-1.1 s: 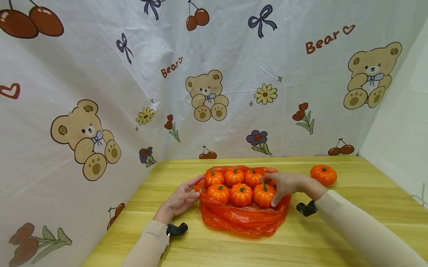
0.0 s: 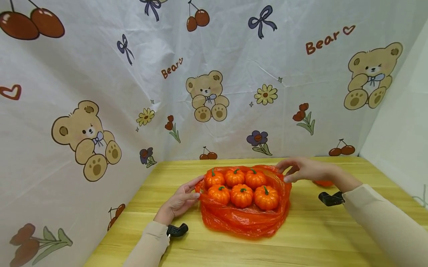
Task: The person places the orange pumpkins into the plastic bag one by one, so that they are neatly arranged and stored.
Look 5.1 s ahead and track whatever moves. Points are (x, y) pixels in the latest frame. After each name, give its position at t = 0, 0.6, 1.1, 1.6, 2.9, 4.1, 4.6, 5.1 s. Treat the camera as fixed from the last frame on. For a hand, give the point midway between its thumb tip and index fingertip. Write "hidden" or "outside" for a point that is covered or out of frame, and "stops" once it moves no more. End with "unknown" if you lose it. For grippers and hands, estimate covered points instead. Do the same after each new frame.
small orange pumpkin: (324, 180) (324, 180) (324, 180) (325, 176) (322, 169) (299, 168) (280, 173) (261, 185)
right hand: (284, 175) (306, 160) (317, 157) (324, 164) (322, 165) (296, 165) (277, 171) (258, 184)

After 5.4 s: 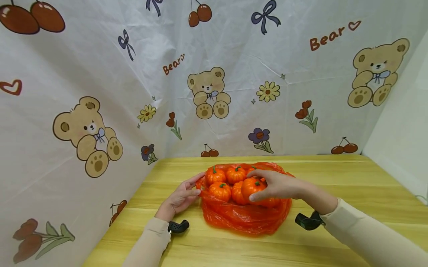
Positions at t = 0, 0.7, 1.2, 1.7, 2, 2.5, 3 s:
small orange pumpkin: (254, 190) (252, 196) (253, 197) (252, 200) (253, 202) (254, 207) (254, 207)
right hand: (251, 189) (249, 196) (250, 196) (251, 201) (252, 203) (253, 205) unknown

